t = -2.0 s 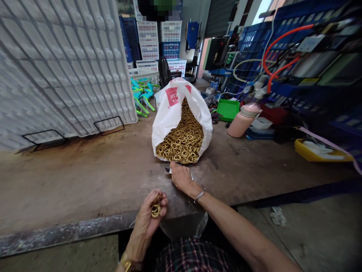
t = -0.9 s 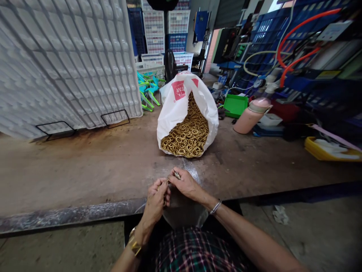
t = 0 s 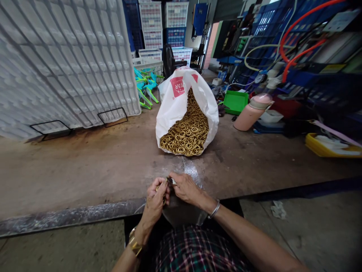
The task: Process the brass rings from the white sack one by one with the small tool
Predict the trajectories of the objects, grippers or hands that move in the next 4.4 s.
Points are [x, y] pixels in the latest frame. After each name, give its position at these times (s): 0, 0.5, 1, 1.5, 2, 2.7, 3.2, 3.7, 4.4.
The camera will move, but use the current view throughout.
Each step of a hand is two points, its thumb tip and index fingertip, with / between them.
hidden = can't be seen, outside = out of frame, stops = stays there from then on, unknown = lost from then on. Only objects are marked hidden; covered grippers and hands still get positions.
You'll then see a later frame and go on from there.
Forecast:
small white-handled blade tool: [172, 181] [171, 182] [180, 157] [183, 158] [183, 168] [178, 174] [178, 173] [178, 174] [173, 183]
handful of brass rings: [164, 200] [164, 199] [164, 197] [163, 193] [164, 191] hidden hidden [166, 200] [165, 202]
brass ring: hidden hidden hidden hidden [173, 167] [169, 180] stops
left hand: [167, 181]/[167, 187] [168, 181]/[168, 188] [167, 180]/[169, 186] [166, 181]/[165, 182] [167, 173]/[166, 173] [169, 180]/[168, 184] [171, 179]/[171, 184] [170, 181]/[170, 186] [168, 185]/[169, 189]
right hand: [176, 185]/[170, 183] [175, 185]/[170, 183] [184, 158]/[181, 153] [184, 158]/[180, 155] [177, 166]/[174, 169] [170, 175]/[173, 185] [172, 175]/[173, 181] [172, 175]/[173, 183] [175, 186]/[171, 187]

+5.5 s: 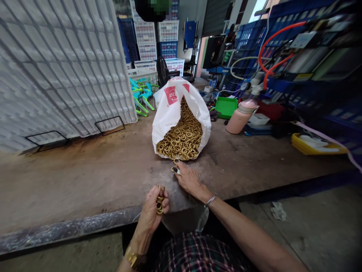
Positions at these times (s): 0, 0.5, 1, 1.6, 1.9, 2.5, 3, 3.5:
small white-handled blade tool: [176, 171] [176, 173] [174, 182] [173, 179] [173, 182] [168, 189] stops
handful of brass rings: [159, 204] [158, 203] [155, 193] [161, 207] stops
brass ring: [173, 169] [173, 172] [164, 186] [165, 188] [165, 187] stops
left hand: [161, 186]/[162, 192] [165, 188]/[163, 187] [164, 185]/[166, 185] [165, 186]/[165, 190] [165, 187]/[166, 191] [164, 186]/[164, 192] stops
right hand: [178, 173]/[176, 168] [178, 174]/[175, 172] [166, 184]/[169, 188] [166, 181]/[168, 188] [166, 182]/[167, 188] [172, 191]/[167, 189] [171, 191]/[166, 188] [172, 188]/[168, 185]

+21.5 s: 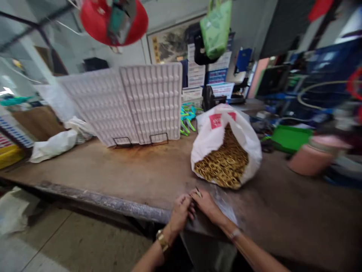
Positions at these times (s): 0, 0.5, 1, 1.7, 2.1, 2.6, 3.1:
small white-handled blade tool: [199, 193] [200, 214] [201, 222] [211, 211] [202, 217] [199, 216] [198, 204]
brass ring: hidden [189, 224] [189, 220] [199, 214] [200, 212] [197, 209] [196, 214]
left hand: [192, 196]/[193, 202] [189, 229]/[192, 233] [189, 225]/[195, 232] [198, 217]/[202, 220] [200, 213]/[202, 218] [197, 211]/[198, 218] [199, 217]/[199, 227]
right hand: [191, 194]/[191, 201] [190, 217]/[191, 225] [191, 220]/[189, 220] [202, 209]/[197, 212] [203, 218]/[200, 219] [202, 217]/[197, 216] [205, 211]/[201, 205]

